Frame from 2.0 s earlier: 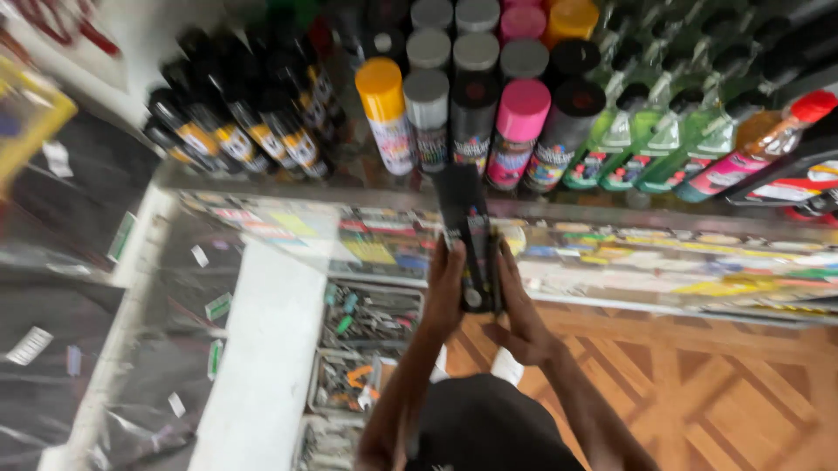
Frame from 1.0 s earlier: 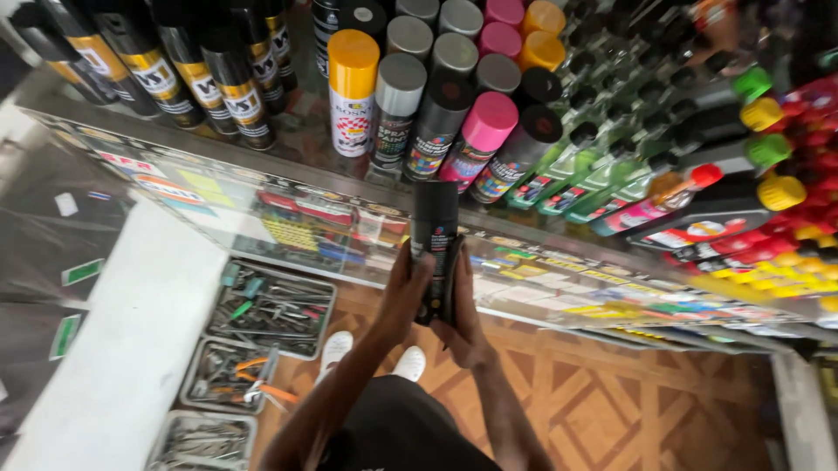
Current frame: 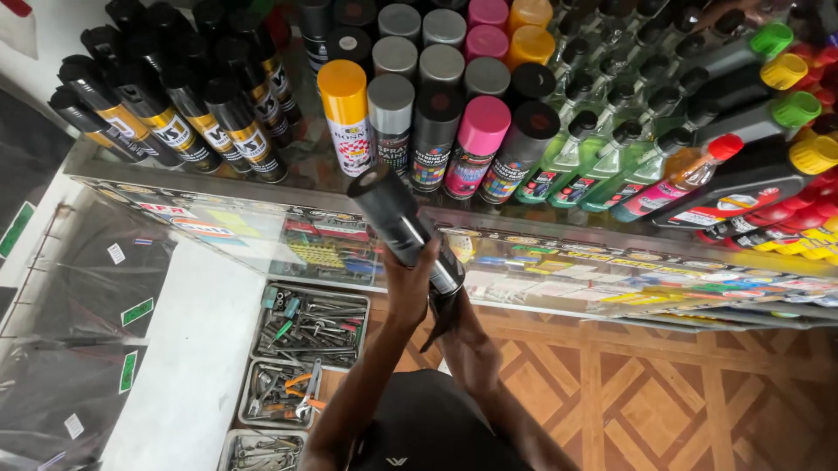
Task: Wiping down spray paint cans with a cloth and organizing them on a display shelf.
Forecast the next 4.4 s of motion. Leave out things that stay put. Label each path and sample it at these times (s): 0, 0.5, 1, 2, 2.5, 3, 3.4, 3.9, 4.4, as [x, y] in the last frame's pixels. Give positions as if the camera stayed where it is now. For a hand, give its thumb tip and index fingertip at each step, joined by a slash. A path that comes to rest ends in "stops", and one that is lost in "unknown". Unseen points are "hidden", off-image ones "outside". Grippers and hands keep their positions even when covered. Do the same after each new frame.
black spray can with round cap sticker: [407, 232] [413, 229] [443, 246] [454, 277] [423, 267] [441, 262] [416, 271] [349, 234] [268, 79]
dark wiping cloth: [441, 318] [455, 324] [503, 273] [481, 259] [450, 300] [486, 333] [517, 300] [554, 203] hidden
left hand: [436, 247]/[421, 229] [445, 252]/[418, 229] [472, 268]/[450, 239] [465, 322]/[446, 282] [452, 292]/[428, 263] [475, 289]/[438, 258] [463, 293]/[420, 263] [398, 252]/[345, 232] [316, 115]/[241, 93]
right hand: [458, 330]/[442, 268] [493, 349]/[451, 274] [509, 300]/[517, 249] [451, 287]/[454, 236] [450, 315]/[455, 268] [505, 344]/[463, 308] [524, 279]/[515, 282] [519, 212]/[546, 207] [304, 48]/outside

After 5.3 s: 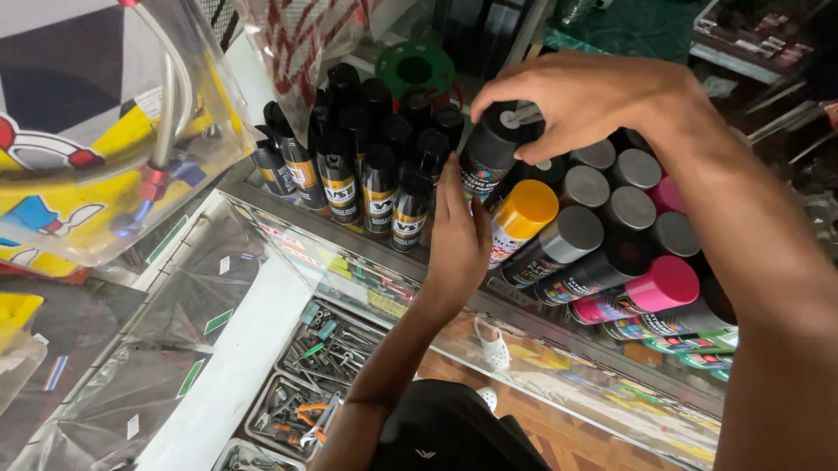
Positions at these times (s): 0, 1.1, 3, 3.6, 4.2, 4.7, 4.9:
black spray can with round cap sticker: [492, 152] [497, 164] hidden [576, 321] stops
black spray can with white lettering: hidden hidden [554, 113] [582, 371] outside outside outside
left hand: [481, 206]/[453, 161] [492, 136]/[485, 71] [577, 128]/[560, 49] [578, 371]/[556, 329] outside/[620, 449] outside/[645, 463] [605, 467]/[596, 422]
right hand: [536, 155]/[482, 115] [531, 153]/[493, 129] [813, 65]/[801, 72] outside/[625, 417] outside outside outside

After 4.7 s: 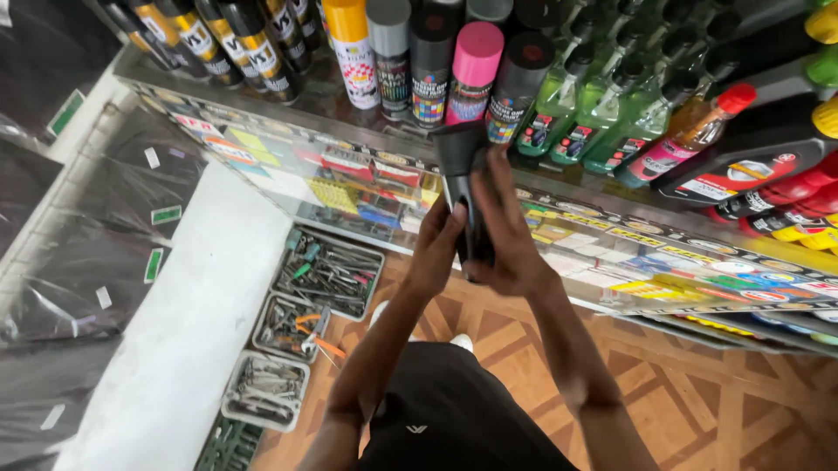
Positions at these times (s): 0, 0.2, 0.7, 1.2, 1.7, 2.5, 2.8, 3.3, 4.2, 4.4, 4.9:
black spray can with white lettering: [466, 196] [436, 191] [396, 185] [382, 181] [392, 182] [424, 193] [417, 189] [406, 187] [392, 183] [413, 197] [401, 193]
dark wiping cloth: [482, 177] [454, 253] [412, 247] [397, 242] [399, 251] [430, 187] hidden hidden [395, 241] hidden hidden
left hand: [457, 213]/[462, 189] [426, 197]/[430, 174] [404, 189]/[405, 169] [395, 191]/[399, 177] [380, 192]/[399, 183] [406, 204]/[420, 184] [401, 193]/[414, 169] [398, 191]/[412, 174] [393, 190]/[403, 176] [406, 199]/[419, 179] [397, 197]/[406, 178]
right hand: [452, 269]/[472, 183] [441, 315]/[443, 246] [397, 295]/[411, 223] [381, 294]/[398, 216] [381, 290]/[398, 221] [387, 258]/[406, 186] [398, 256]/[420, 192] [391, 251]/[410, 184] [385, 285]/[390, 225] [390, 237]/[419, 168] [384, 250]/[403, 179]

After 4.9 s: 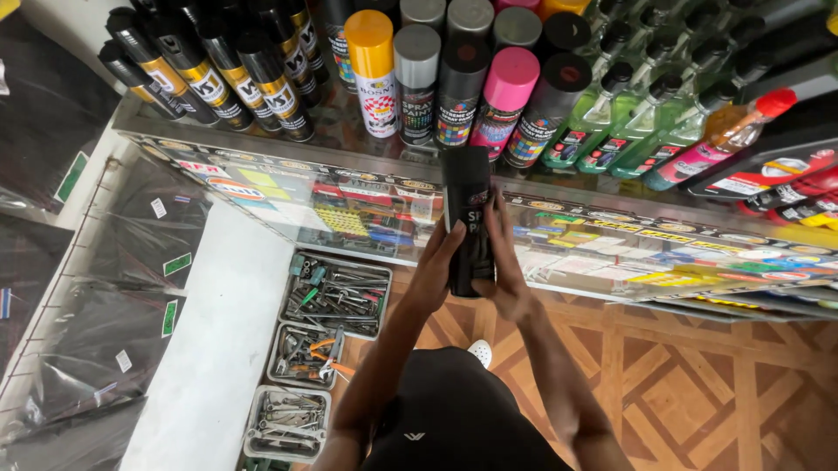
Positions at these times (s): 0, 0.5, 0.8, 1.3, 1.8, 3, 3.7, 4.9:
black spray can with white lettering: [469, 222] [465, 224] [456, 215] [468, 218] [468, 222] [488, 221] [472, 199] [540, 236]
dark wiping cloth: hidden hidden hidden hidden hidden hidden [491, 266] [569, 208]
left hand: [461, 225]/[461, 203] [451, 227]/[462, 213] [442, 228]/[456, 214] [455, 226]/[459, 206] [457, 228]/[456, 204] [467, 231]/[471, 207] [458, 214]/[459, 194] [523, 235]/[515, 221]
right hand: [467, 285]/[479, 211] [475, 295]/[482, 216] [454, 318]/[447, 252] [457, 286]/[459, 221] [471, 286]/[476, 229] [475, 266]/[495, 196] [487, 315]/[480, 247] [552, 291]/[546, 221]

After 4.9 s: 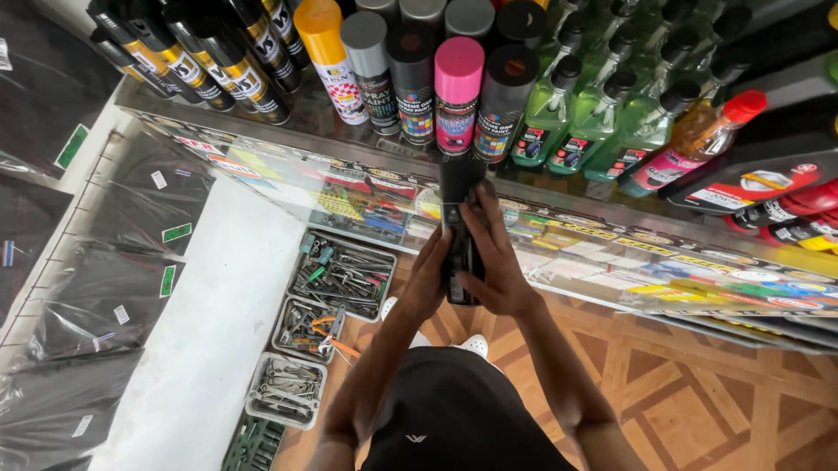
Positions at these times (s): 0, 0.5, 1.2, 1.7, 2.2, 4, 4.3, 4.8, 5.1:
black spray can with white lettering: [462, 230] [465, 221] [395, 182] [355, 166] [349, 165] [366, 171] [378, 178] [424, 218] [410, 204]
dark wiping cloth: [479, 203] hidden hidden hidden hidden [415, 227] [425, 245] [411, 160] [455, 156]
left hand: [449, 228]/[455, 214] [453, 221]/[456, 204] [379, 181]/[395, 172] [346, 168]/[365, 154] [343, 176]/[363, 166] [398, 183]/[383, 164] [410, 197]/[386, 170] [431, 253]/[428, 214] [423, 229]/[413, 193]
right hand: [453, 284]/[457, 214] [451, 270]/[470, 201] [359, 263]/[366, 201] [325, 236]/[332, 171] [303, 224]/[309, 154] [443, 260]/[409, 212] [440, 245]/[432, 220] [451, 208]/[449, 151] [422, 210]/[445, 166]

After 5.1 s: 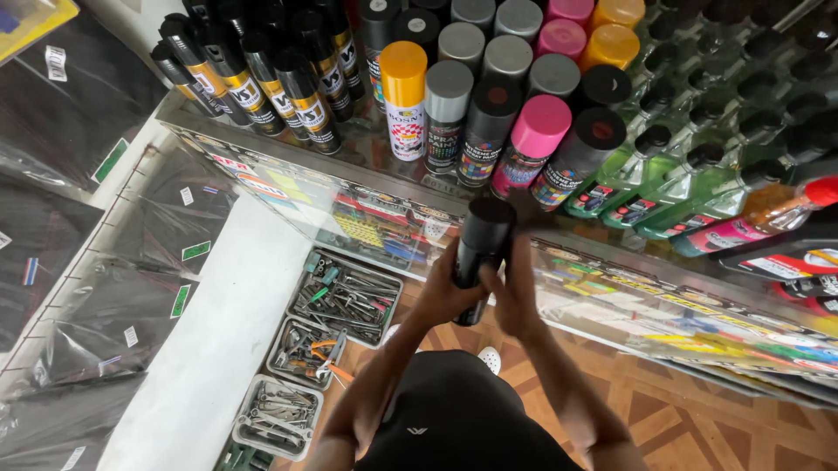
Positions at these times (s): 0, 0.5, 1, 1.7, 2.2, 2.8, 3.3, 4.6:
black spray can with round cap sticker: [377, 44] [377, 44] [377, 44] [377, 44] [377, 44] [377, 44] [377, 44] outside
black spray can with white lettering: [479, 259] [479, 283] [413, 242] [342, 102] [341, 55] [352, 57] [365, 54] [328, 43]
dark wiping cloth: [526, 212] [505, 252] [492, 221] hidden hidden hidden hidden hidden
left hand: [494, 287]/[482, 247] [497, 314]/[489, 263] [441, 264]/[414, 223] [389, 141]/[325, 105] [376, 89]/[327, 62] [376, 87]/[345, 56] [377, 83]/[351, 56] [403, 93]/outside
right hand: [489, 264]/[513, 220] [489, 287]/[492, 233] [489, 213]/[491, 205] [342, 109]/[348, 65] [354, 54]/[333, 5] [366, 51]/[359, 10] [398, 1]/outside [474, 29]/outside

